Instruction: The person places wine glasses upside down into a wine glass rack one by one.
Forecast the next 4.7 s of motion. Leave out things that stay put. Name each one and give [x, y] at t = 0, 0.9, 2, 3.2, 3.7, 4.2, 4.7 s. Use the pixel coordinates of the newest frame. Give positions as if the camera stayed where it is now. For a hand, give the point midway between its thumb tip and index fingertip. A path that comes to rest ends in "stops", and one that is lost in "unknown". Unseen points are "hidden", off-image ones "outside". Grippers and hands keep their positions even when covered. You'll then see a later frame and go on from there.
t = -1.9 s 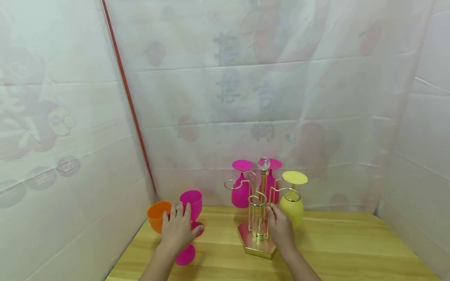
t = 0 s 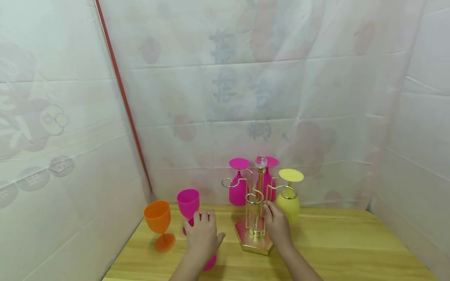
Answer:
pink plastic wine glass: [205, 243] [208, 243] [209, 242] [230, 236] [236, 231] [239, 230] [246, 229]
left hand: [221, 227] [223, 231] [225, 230] [231, 222] [227, 215] [230, 213] [235, 212]
right hand: [267, 207] [267, 207] [270, 211] [274, 221] [275, 222] [265, 231] [262, 227]

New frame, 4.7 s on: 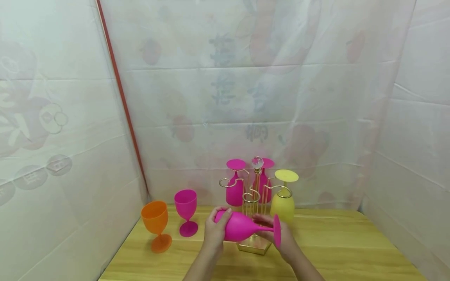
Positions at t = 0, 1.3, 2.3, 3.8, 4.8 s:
pink plastic wine glass: [243, 227] [247, 227] [252, 224] [256, 224] [260, 218]
left hand: [232, 211] [235, 214] [242, 216] [246, 216] [249, 213]
right hand: [259, 226] [260, 225] [264, 220] [259, 224] [263, 217]

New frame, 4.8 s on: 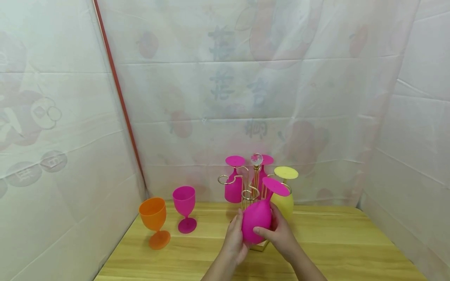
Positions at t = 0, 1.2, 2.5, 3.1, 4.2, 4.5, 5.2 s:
pink plastic wine glass: [259, 215] [265, 213] [270, 210] [274, 210] [278, 214] stops
left hand: [248, 210] [263, 211] [270, 207] [271, 206] [273, 210] stops
right hand: [262, 215] [268, 212] [273, 210] [278, 210] [284, 214] [283, 217] [283, 218]

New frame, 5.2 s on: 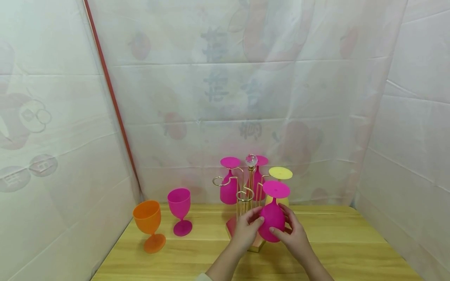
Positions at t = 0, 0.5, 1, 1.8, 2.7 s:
left hand: [267, 214] [267, 214] [254, 217] [245, 222] [245, 226]
right hand: [278, 218] [278, 218] [279, 218] [289, 215] [285, 219]

